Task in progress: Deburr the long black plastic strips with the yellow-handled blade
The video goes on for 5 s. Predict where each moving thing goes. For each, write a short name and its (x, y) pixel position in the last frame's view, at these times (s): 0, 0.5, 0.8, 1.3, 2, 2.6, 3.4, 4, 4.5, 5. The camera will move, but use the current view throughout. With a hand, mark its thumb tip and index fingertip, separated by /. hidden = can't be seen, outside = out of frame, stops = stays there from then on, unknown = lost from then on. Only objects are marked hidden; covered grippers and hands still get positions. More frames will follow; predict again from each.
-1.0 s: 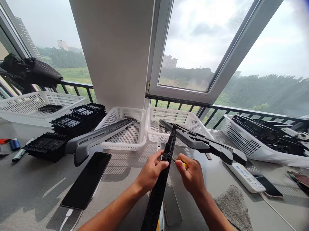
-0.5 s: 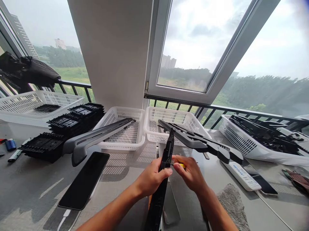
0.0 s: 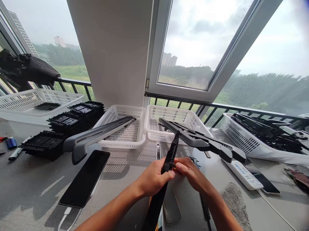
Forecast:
yellow-handled deburring blade: (178, 166) (176, 166) (176, 164) (184, 155) (183, 155) (184, 154) (184, 156) (179, 157) (183, 157) (187, 157)
left hand: (175, 174)/(178, 169) (175, 176)/(176, 175) (174, 173)/(176, 172) (178, 180)/(183, 173) (182, 179)/(181, 161) (182, 176)/(181, 163) (180, 178)/(181, 163) (177, 177)/(178, 164) (173, 181)/(174, 168) (178, 184)/(181, 166)
right hand: (173, 163)/(179, 174) (172, 163)/(180, 175) (170, 160)/(181, 171) (184, 149)/(186, 163) (182, 151)/(183, 164) (184, 150)/(187, 164) (184, 152)/(188, 164) (178, 154)/(186, 166) (170, 165)/(175, 175) (188, 149)/(182, 163)

